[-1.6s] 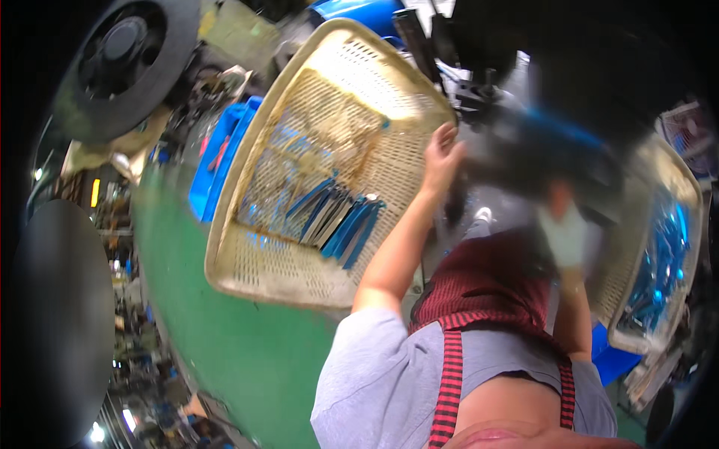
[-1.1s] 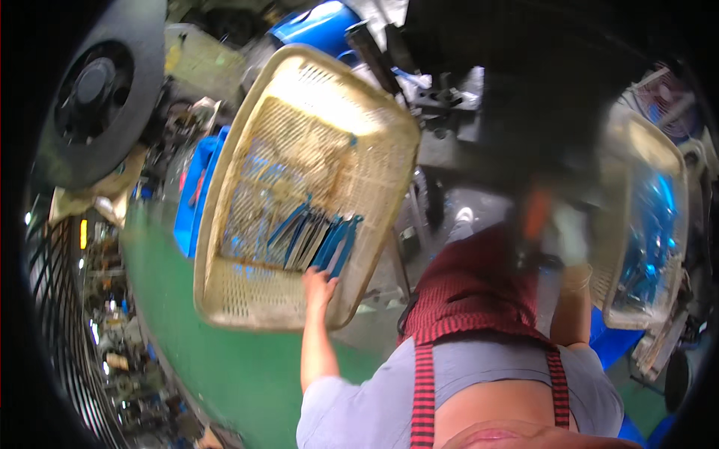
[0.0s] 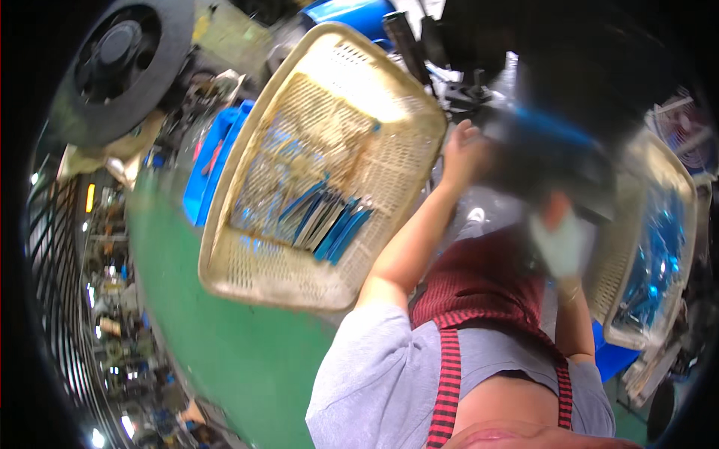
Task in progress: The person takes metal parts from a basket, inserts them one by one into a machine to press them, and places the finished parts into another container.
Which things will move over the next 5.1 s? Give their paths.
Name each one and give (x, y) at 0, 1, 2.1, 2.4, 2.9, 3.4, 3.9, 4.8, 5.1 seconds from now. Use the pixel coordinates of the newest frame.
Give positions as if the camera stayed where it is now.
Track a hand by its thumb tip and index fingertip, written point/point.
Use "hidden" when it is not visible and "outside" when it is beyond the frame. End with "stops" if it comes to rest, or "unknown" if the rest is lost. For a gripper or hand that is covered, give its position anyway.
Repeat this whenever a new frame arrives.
toggle clamp lever with orange handle: (555, 210) (504, 310) (551, 198) (551, 198) (529, 305) (529, 305) (550, 198) (527, 315) (527, 315)
blue-coated metal strip: (349, 236) (337, 209) (552, 127) (554, 131) (557, 136) hidden hidden hidden hidden
blue-coated metal strip: hidden hidden (327, 240) (336, 228) (342, 222) (542, 125) (554, 127) (630, 188) hidden
blue-coated metal strip: hidden hidden hidden hidden hidden (303, 200) (303, 200) (327, 219) (449, 131)
left hand: (473, 141)/(466, 128) (313, 214)/(311, 221) (367, 188)/(356, 180) (316, 243)/(317, 253) (297, 224)/(297, 224) (500, 116)/(503, 116) (350, 196)/(339, 189) (283, 198)/(287, 203) (389, 129)/(397, 127)
right hand: (533, 225)/(543, 209) (586, 156)/(596, 158) (534, 198)/(551, 185) (541, 203)/(550, 194) (598, 172)/(605, 175) (570, 273)/(580, 251) (534, 198)/(547, 190) (645, 233)/(648, 232) (639, 231)/(653, 219)

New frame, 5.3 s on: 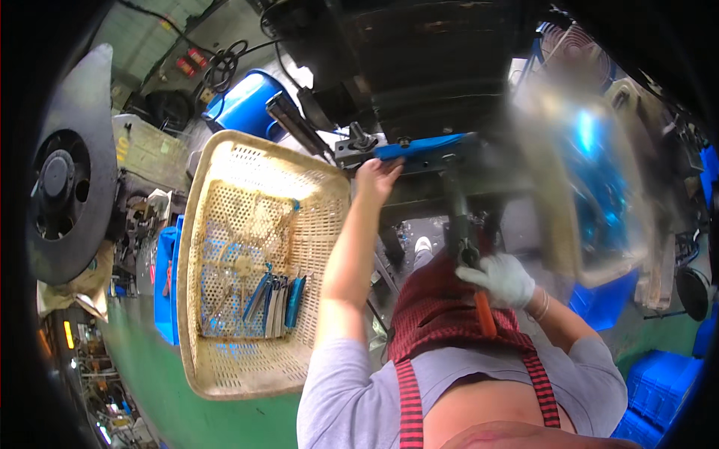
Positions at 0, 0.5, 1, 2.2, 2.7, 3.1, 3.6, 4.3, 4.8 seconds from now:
toggle clamp lever with orange handle: (484, 312) (458, 204) (487, 254) (471, 320) (466, 201) (494, 246) (464, 316) (483, 313) (459, 203)
blue-coated metal strip: (255, 296) (255, 296) (259, 300) (423, 144) (431, 139) (468, 146) (503, 155) hidden hidden
blue-coated metal strip: hidden hidden hidden (258, 298) (258, 298) (264, 299) (268, 297) (397, 158) (432, 138)
left hand: (376, 160)/(385, 155) (297, 256)/(286, 251) (266, 319)/(266, 321) (375, 157)/(382, 155) (318, 244)/(305, 237) (275, 323)/(265, 316) (252, 307)/(250, 312) (354, 174)/(362, 172) (359, 199)/(354, 191)
right hand: (477, 290)/(473, 267) (448, 212)/(459, 196) (478, 192)/(466, 203) (470, 308)/(464, 290) (444, 212)/(456, 194) (477, 189)/(466, 195) (543, 170)/(545, 169) (479, 284)/(471, 265) (444, 212)/(456, 196)

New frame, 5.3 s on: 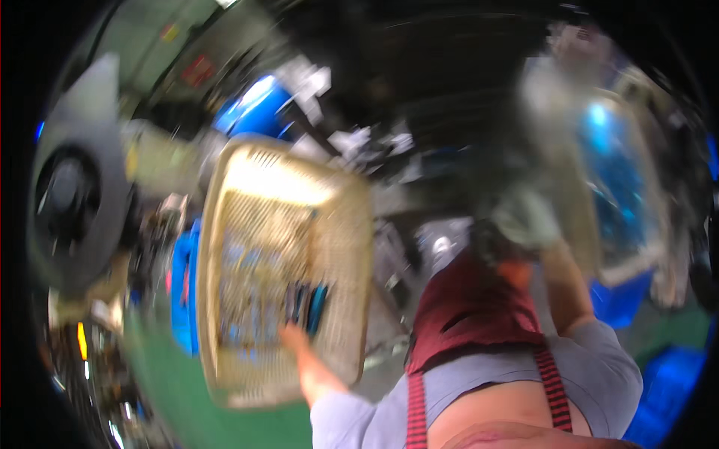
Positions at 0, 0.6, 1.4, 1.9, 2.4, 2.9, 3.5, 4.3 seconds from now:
toggle clamp lever with orange handle: (512, 273) (496, 322) (496, 322) (496, 322) (499, 320) (498, 317) (483, 204) (479, 319)
blue-coated metal strip: (522, 136) (585, 136) hidden hidden hidden hidden hidden hidden
blue-coated metal strip: hidden (293, 298) (331, 256) (442, 209) (448, 150) (456, 145) (451, 143) (465, 147)
blue-coated metal strip: hidden hidden hidden (327, 270) (327, 270) (327, 270) (327, 270) (328, 233)
left hand: (293, 321)/(288, 324) (296, 309)/(290, 308) (329, 257)/(331, 249) (394, 212)/(397, 205) (404, 153)/(406, 157) (417, 161)/(421, 152) (349, 220)/(340, 212) (276, 232)/(284, 227)
right hand: (500, 190)/(493, 193) (602, 179)/(607, 181) (415, 268)/(403, 226) (483, 201)/(471, 200) (505, 287)/(503, 264) (488, 294)/(488, 283) (469, 212)/(482, 196) (515, 155)/(518, 148)

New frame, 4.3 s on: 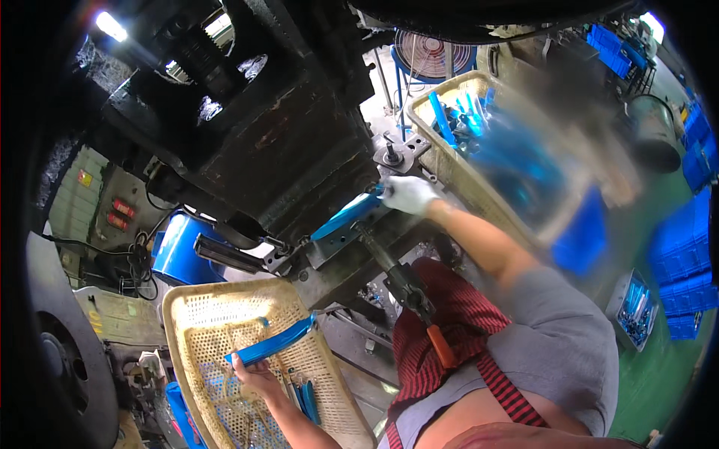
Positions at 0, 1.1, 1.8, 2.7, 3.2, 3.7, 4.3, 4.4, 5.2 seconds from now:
toggle clamp lever with orange handle: (442, 346) (387, 256) (444, 344) (444, 344) (448, 343) (450, 343) (451, 341) (449, 341) (383, 262)
blue-coated metal strip: (272, 342) (334, 218) (342, 212) hidden hidden hidden hidden hidden hidden
blue-coated metal strip: (309, 401) (309, 401) (309, 399) (299, 396) (306, 261) (301, 268) (343, 212) (344, 211) (370, 204)
left hand: (234, 358)/(239, 351) (288, 355)/(273, 354) (313, 413)/(312, 411) (266, 400)/(268, 403) (265, 283)/(281, 288) (277, 289)/(287, 290) (309, 244)/(316, 234) (316, 240)/(321, 230) (319, 409)/(313, 408)
right hand: (394, 195)/(394, 186) (379, 275)/(382, 252) (382, 190)/(383, 179) (442, 250)/(430, 236) (431, 325)/(419, 315) (431, 324)/(419, 316) (431, 325)/(420, 315) (431, 325)/(421, 316) (383, 269)/(385, 260)

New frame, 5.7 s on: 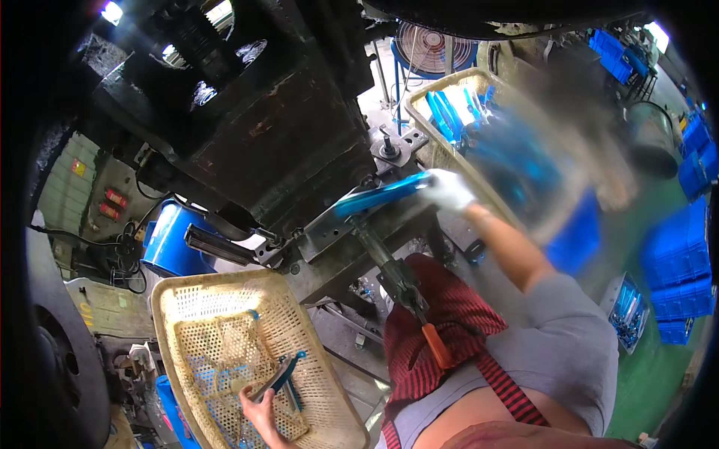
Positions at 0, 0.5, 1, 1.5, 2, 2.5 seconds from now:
toggle clamp lever with orange handle: (436, 346) (436, 346) (373, 260) (390, 277) (444, 346) (444, 346)
blue-coated metal strip: (281, 376) (298, 266) (325, 221) (325, 221) (401, 189) hidden
blue-coated metal strip: (293, 394) (293, 394) (293, 394) (292, 380) (266, 379) (320, 221)
left hand: (267, 390)/(249, 385) (260, 287)/(263, 286) (295, 274)/(281, 268) (303, 405)/(297, 406) (232, 390)/(235, 386) (301, 239)/(303, 234)
right hand: (423, 185)/(425, 180) (461, 183)/(463, 175) (375, 278)/(377, 257) (381, 253)/(386, 259) (442, 191)/(442, 188) (450, 288)/(439, 276)

